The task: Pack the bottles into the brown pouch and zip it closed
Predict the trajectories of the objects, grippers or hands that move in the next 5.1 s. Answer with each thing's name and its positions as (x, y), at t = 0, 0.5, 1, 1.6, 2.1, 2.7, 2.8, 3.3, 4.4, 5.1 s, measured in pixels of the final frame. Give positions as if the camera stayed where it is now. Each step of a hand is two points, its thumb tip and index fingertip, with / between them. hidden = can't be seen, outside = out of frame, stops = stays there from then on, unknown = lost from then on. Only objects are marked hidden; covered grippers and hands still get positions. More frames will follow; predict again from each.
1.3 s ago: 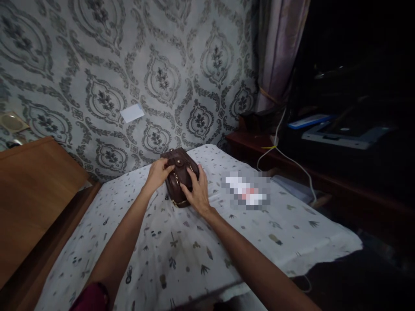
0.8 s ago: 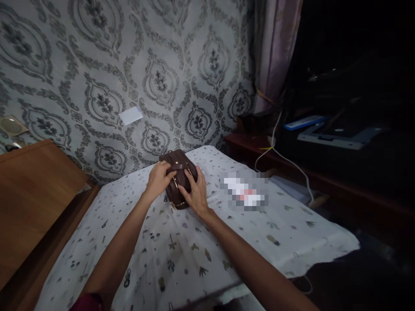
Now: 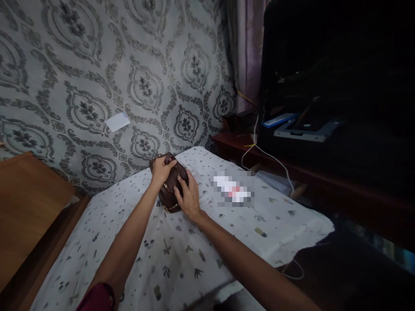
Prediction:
left hand: (175, 160)/(173, 165) (177, 166)/(172, 170) (177, 187)/(172, 167) (164, 179)/(167, 171) (161, 177)/(159, 183) (168, 181)/(168, 174) (173, 176)/(173, 167) (175, 167)/(173, 170) (176, 182)/(176, 166) (178, 184)/(177, 166)
right hand: (176, 186)/(177, 178) (176, 186)/(176, 177) (191, 178)/(188, 174) (179, 183)/(188, 173) (174, 185)/(187, 172) (180, 182)/(187, 172) (183, 181)/(187, 172) (180, 181)/(186, 171) (185, 177)/(183, 171) (186, 174)/(184, 172)

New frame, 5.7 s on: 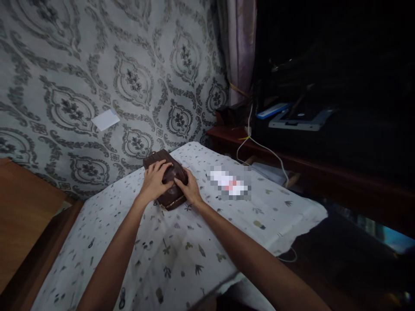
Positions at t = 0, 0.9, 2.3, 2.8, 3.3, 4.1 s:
left hand: (172, 180)/(172, 164) (176, 170)/(177, 171) (161, 190)/(164, 189) (170, 189)/(169, 183) (174, 174)/(176, 175) (181, 186)/(184, 188)
right hand: (175, 178)/(180, 167) (176, 178)/(179, 166) (172, 187)/(184, 170) (173, 186)/(184, 170) (173, 186)/(183, 170) (176, 188)/(184, 170)

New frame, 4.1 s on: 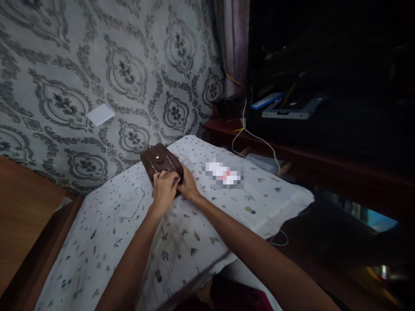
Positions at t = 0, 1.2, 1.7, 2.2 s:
brown leather zip pouch: (162, 168) (164, 171) (169, 169) (173, 169)
left hand: (177, 177)/(180, 179) (143, 177)/(144, 172) unknown
right hand: (173, 180)/(180, 163) (178, 154)/(173, 159) (182, 154)/(177, 163) (185, 151)/(182, 161)

